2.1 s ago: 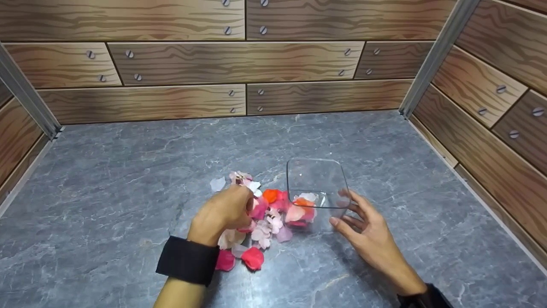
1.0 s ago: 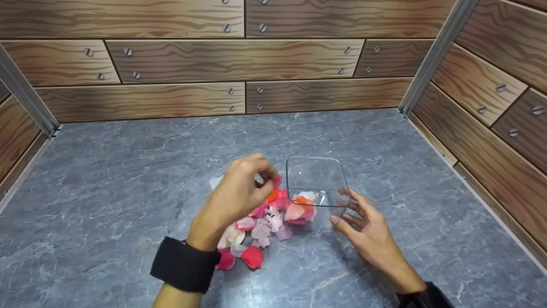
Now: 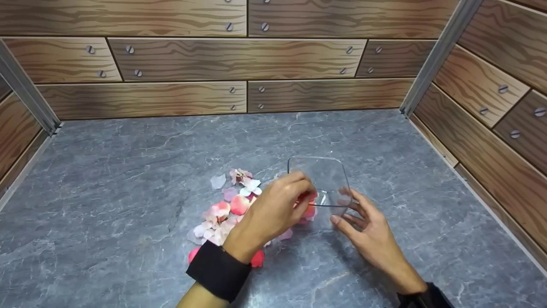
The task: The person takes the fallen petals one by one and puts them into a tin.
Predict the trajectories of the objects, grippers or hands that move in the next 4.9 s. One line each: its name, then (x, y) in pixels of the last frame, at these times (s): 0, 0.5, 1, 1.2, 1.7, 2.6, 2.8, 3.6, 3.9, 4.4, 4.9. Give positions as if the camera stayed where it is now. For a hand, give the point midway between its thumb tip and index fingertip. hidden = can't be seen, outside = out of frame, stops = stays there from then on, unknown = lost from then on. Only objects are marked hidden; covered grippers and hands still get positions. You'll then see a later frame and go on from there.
coral pink petal: (303, 202) (301, 213) stops
deep pink petal: (261, 207) (261, 207) (261, 207) (261, 207) (262, 209) (261, 206) (264, 201) (303, 185) (305, 202) stops
left hand: (320, 199) (292, 181) (267, 185) (267, 198) (262, 213) (268, 205) (273, 197) (312, 190) (310, 195) (265, 175) (231, 193)

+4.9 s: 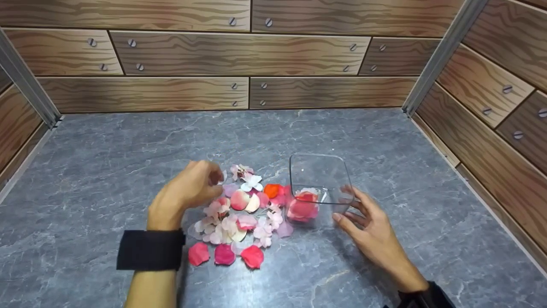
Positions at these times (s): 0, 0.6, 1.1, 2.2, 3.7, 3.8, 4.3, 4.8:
pale pink blossom: (218, 210) (219, 215) (219, 210) hidden (299, 191) stops
left hand: (232, 189) (226, 219) (226, 204) (239, 191) (255, 188) (250, 196) (236, 218) (227, 209)

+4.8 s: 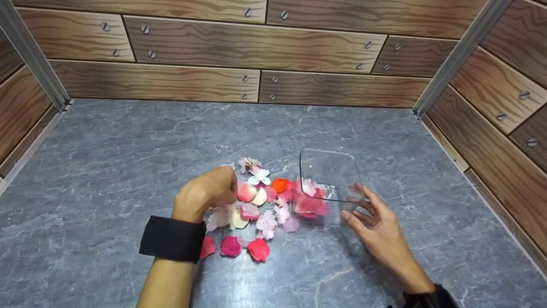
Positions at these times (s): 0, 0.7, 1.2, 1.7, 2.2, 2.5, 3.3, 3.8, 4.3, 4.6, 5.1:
pinkish white blossom: (219, 216) (243, 188) (302, 170) (318, 189) (326, 192) stops
cream and pink petal: (260, 197) (260, 197) (260, 197) (260, 197) (260, 197) (261, 194) (262, 186) (294, 171) (300, 187) (304, 199) (304, 199)
left hand: (235, 202) (247, 181) (310, 173) (324, 190) (284, 176) (276, 192) (269, 193) (305, 177) (325, 185) (317, 183) (250, 185)

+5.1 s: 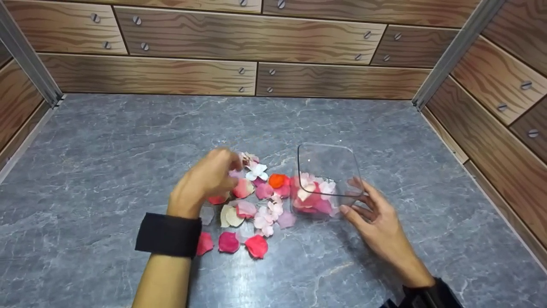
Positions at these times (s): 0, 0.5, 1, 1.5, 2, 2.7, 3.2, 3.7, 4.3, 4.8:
pink petal with cream edge: (218, 198) (218, 200) (220, 197) (249, 158) (313, 178) (310, 180) (310, 180) (310, 180) (310, 180) hidden
pink petal with cream edge: (243, 188) (243, 188) (243, 188) (243, 188) (243, 188) (246, 190) (248, 191) (248, 191) (290, 173) (323, 175)
left hand: (247, 180) (233, 199) (235, 193) (267, 173) (329, 180) (276, 169) (252, 195) (253, 195) (303, 176) (325, 183)

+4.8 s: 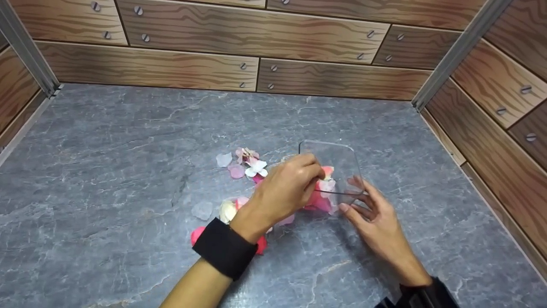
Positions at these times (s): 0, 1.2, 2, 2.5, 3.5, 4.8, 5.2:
pink petal with cream edge: (324, 173) (305, 177) stops
lilac petal: (237, 171) (239, 171) (285, 155) (311, 177) hidden hidden hidden
pink blossom with dark center: (247, 156) (247, 156) (247, 156) (247, 156) (252, 159) (254, 165) (285, 154)
left hand: (326, 181) (246, 179) (292, 166) (324, 184) (267, 170) (264, 162) (293, 156)

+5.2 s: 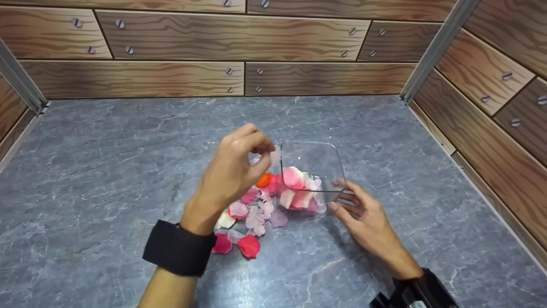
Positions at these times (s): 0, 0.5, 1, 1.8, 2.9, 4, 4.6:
pink blossom with dark center: (271, 157) (302, 179) (297, 182) stops
rose pink petal: (250, 196) hidden hidden (252, 194) (298, 167) (314, 201) (314, 201)
left hand: (279, 158) (310, 179) (286, 166) (258, 197) (305, 170) (284, 161) (256, 160)

